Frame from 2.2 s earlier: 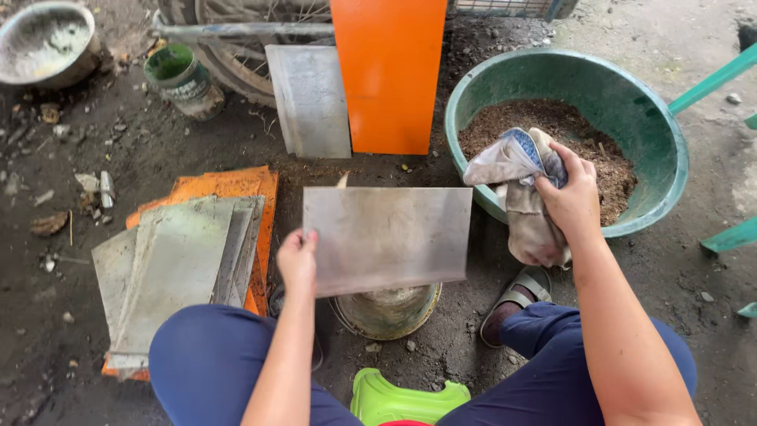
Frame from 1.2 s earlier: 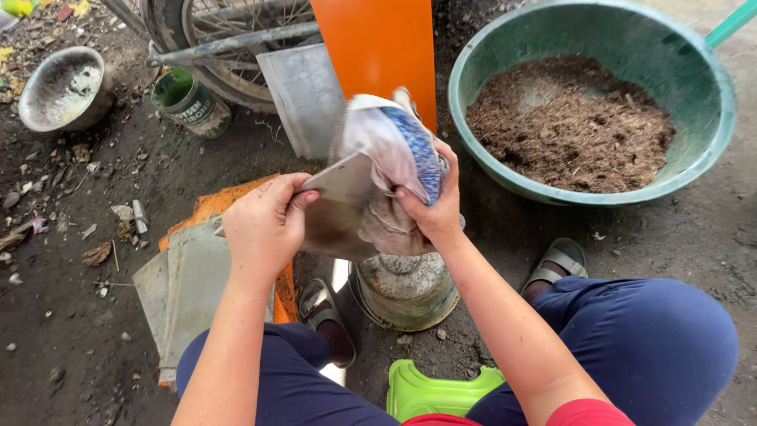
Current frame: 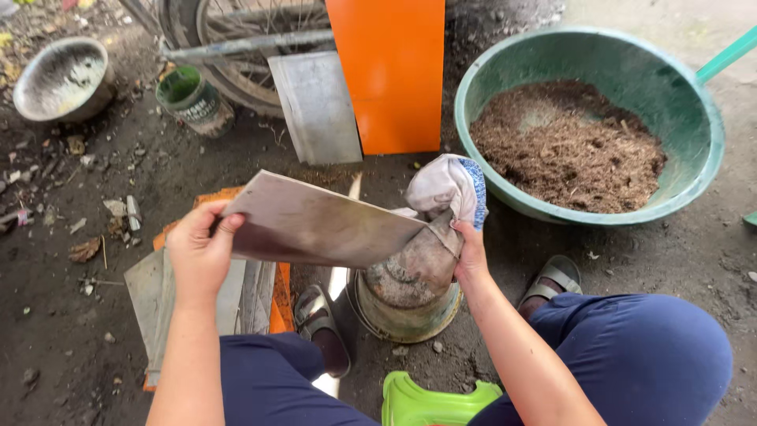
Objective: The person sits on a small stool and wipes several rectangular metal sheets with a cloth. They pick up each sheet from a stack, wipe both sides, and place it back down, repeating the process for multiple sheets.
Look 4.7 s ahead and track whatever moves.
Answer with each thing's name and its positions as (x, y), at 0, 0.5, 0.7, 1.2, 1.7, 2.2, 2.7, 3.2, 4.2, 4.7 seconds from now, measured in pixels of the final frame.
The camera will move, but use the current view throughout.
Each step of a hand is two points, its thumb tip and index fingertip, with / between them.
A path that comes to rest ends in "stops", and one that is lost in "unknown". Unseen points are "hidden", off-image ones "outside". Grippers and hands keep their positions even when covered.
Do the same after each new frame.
rectangular gray metal sheet: (317, 222) (413, 215) (399, 239) (435, 212) (432, 226) (435, 223) (422, 225) (364, 211) (348, 202) (408, 283)
gray and blue cloth rag: (440, 215) (509, 109) (490, 159) (450, 103) (446, 80) (447, 126) (438, 149) (515, 116) (462, 199) (465, 261)
left hand: (238, 219)/(234, 209) (330, 252)/(330, 247) (328, 267)/(329, 260) (379, 250)/(382, 250) (421, 174)/(415, 160) (417, 164)/(413, 156) (392, 178)/(390, 169) (309, 180)/(306, 174) (239, 201)/(271, 193) (306, 253)/(331, 242)
right hand: (458, 220)/(461, 194) (527, 133)/(559, 72) (498, 170)/(529, 123) (468, 130)/(505, 61) (488, 97)/(532, 14) (470, 128)/(488, 64) (449, 149)/(460, 90) (532, 95)/(555, 58) (467, 217)/(491, 186) (473, 255)/(487, 224)

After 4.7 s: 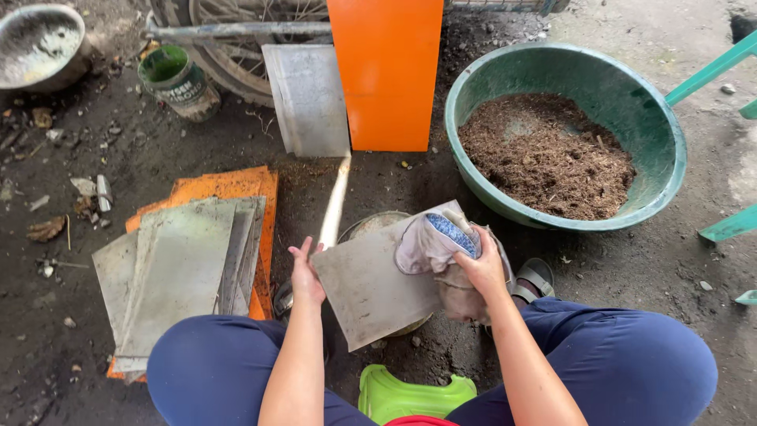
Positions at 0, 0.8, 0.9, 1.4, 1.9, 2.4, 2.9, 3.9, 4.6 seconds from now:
rectangular gray metal sheet: (390, 278) (390, 292) (397, 283) (418, 274) (396, 274) (379, 265) (388, 264) (379, 262) (375, 258)
gray and blue cloth rag: (447, 258) (417, 255) (458, 241) (387, 265) (508, 223) (404, 251) (514, 240) (420, 248) (550, 178)
left hand: (290, 243)/(316, 234) (335, 290)/(343, 286) (334, 288)/(344, 287) (330, 282)/(337, 277) (320, 274)/(323, 273) (314, 274)/(324, 273) (317, 274)/(323, 275) (327, 257)/(317, 254) (438, 259)/(453, 238)
right hand: (456, 253)/(470, 224) (391, 270)/(395, 241) (430, 249)/(435, 222) (368, 294)/(354, 273) (510, 226)/(511, 200) (384, 288)/(375, 255) (509, 236)/(518, 208) (437, 253)/(432, 217) (564, 178)/(593, 146)

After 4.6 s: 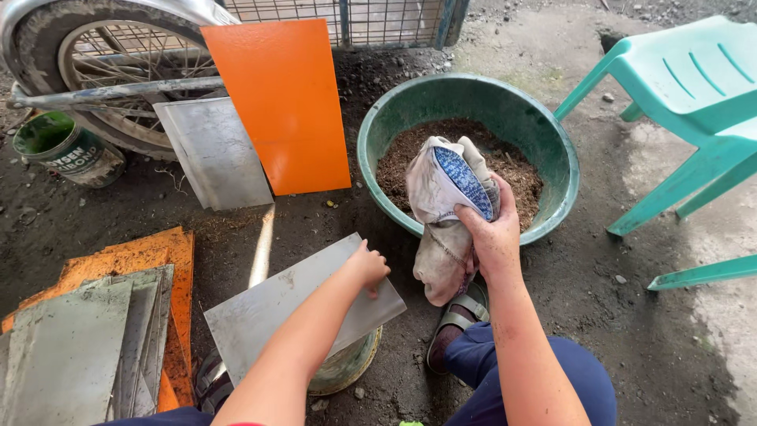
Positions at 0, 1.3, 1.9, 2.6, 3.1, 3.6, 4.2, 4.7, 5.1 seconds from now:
rectangular gray metal sheet: (305, 310) (322, 343) (319, 330) (309, 321) (311, 318) (320, 317) (329, 301) (314, 313) (309, 312)
gray and blue cloth rag: (450, 211) (305, 308) (417, 241) (371, 276) (398, 231) (288, 309) (278, 318) (438, 244) (306, 309)
left hand: (372, 300)/(385, 275) (231, 352)/(232, 358) (228, 353)/(233, 353) (233, 350)/(234, 361) (211, 352)/(230, 351) (233, 354)/(242, 349) (241, 347)/(249, 342) (221, 347)/(232, 348) (244, 348)/(243, 342)
right hand: (461, 209)/(482, 174) (277, 352)/(264, 319) (408, 246)/(402, 216) (343, 301)/(345, 269) (394, 232)/(401, 193) (271, 332)/(251, 309) (259, 351)/(234, 330) (417, 242)/(429, 213) (293, 341)/(266, 317)

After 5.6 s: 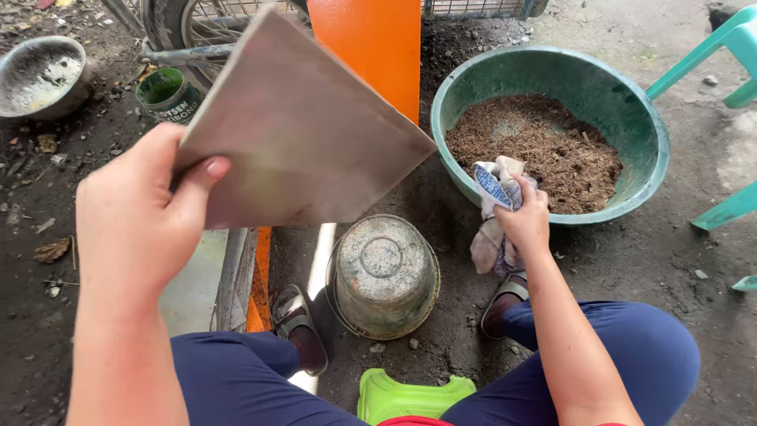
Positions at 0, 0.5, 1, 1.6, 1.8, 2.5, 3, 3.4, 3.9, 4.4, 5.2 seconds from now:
rectangular gray metal sheet: (296, 136) (376, 167) (364, 199) (306, 218) (310, 211) (397, 213) (391, 235) (390, 223) (426, 192) (359, 211) (357, 221)
gray and blue cloth rag: (498, 211) (475, 219) (457, 144) (393, 233) (453, 204) (471, 94) (368, 136) (399, 146) (577, 8) (452, 137) (424, 212)
left hand: (227, 172)/(211, 165) (341, 146)/(328, 144) (337, 179)/(326, 171) (256, 214)/(243, 203) (234, 225)/(224, 214) (353, 244)/(350, 242) (362, 207)/(353, 187) (373, 191)/(364, 192) (405, 178)/(395, 173) (319, 210)/(308, 197) (321, 229)/(313, 218)
right hand: (497, 208)/(514, 177) (478, 217)/(491, 185) (475, 157)/(486, 125) (407, 232)/(417, 204) (467, 201)/(478, 174) (469, 126)/(512, 66) (357, 159)/(371, 90) (426, 158)/(453, 104) (584, 4)/outside (470, 145)/(490, 112) (432, 207)/(448, 184)

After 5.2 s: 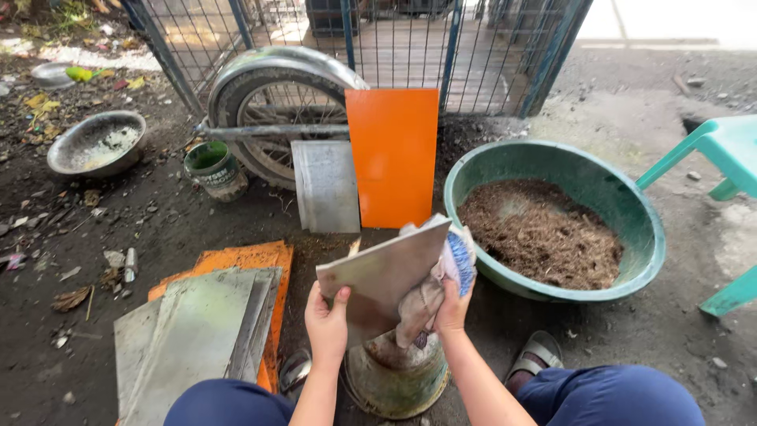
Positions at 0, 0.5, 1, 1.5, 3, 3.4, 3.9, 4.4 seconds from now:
rectangular gray metal sheet: (378, 282) (391, 283) (425, 312) (416, 307) (410, 280) stops
gray and blue cloth rag: (440, 278) (441, 239) (398, 287) (512, 243) (477, 191) (498, 213) (482, 228) (468, 293)
left hand: (345, 288)/(338, 277) (339, 291)/(288, 282) (342, 314)/(336, 313) (351, 309)/(344, 306) (387, 269)/(385, 263) (391, 271)/(387, 263) (382, 268)/(378, 258) (366, 248)/(366, 247)
right hand: (448, 273)/(462, 253) (443, 257)/(473, 223) (370, 315)/(374, 271) (525, 254)/(543, 237) (496, 210)/(504, 192) (524, 219)/(507, 204) (504, 232)/(495, 209) (478, 287)/(480, 268)

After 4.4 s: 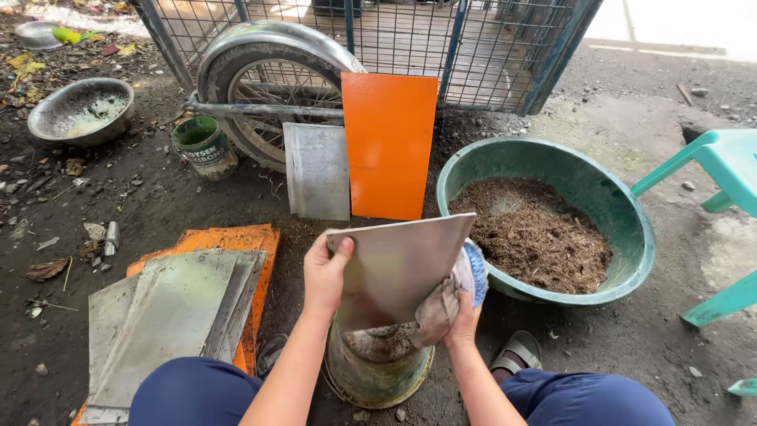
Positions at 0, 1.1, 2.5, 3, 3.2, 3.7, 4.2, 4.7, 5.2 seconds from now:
rectangular gray metal sheet: (393, 270) (369, 281) (317, 294) (337, 291) (326, 299) (333, 268) (334, 285) (332, 275) (339, 289)
gray and blue cloth rag: (452, 290) (442, 294) (368, 267) (419, 282) (361, 270) (338, 299) (381, 265) (365, 309) (419, 306)
left hand: (350, 238)/(351, 237) (343, 247)/(337, 206) (281, 250)/(279, 234) (265, 242)/(290, 232) (276, 237)/(298, 222) (280, 238)/(296, 220) (310, 249)/(296, 219) (302, 245)/(294, 227) (299, 260)/(289, 233)
right hand: (463, 284)/(467, 266) (451, 284)/(466, 262) (354, 261)/(376, 227) (419, 274)/(421, 240) (373, 269)/(367, 225) (308, 356)/(313, 329) (361, 245)/(369, 231) (348, 334)/(357, 310) (399, 284)/(405, 267)

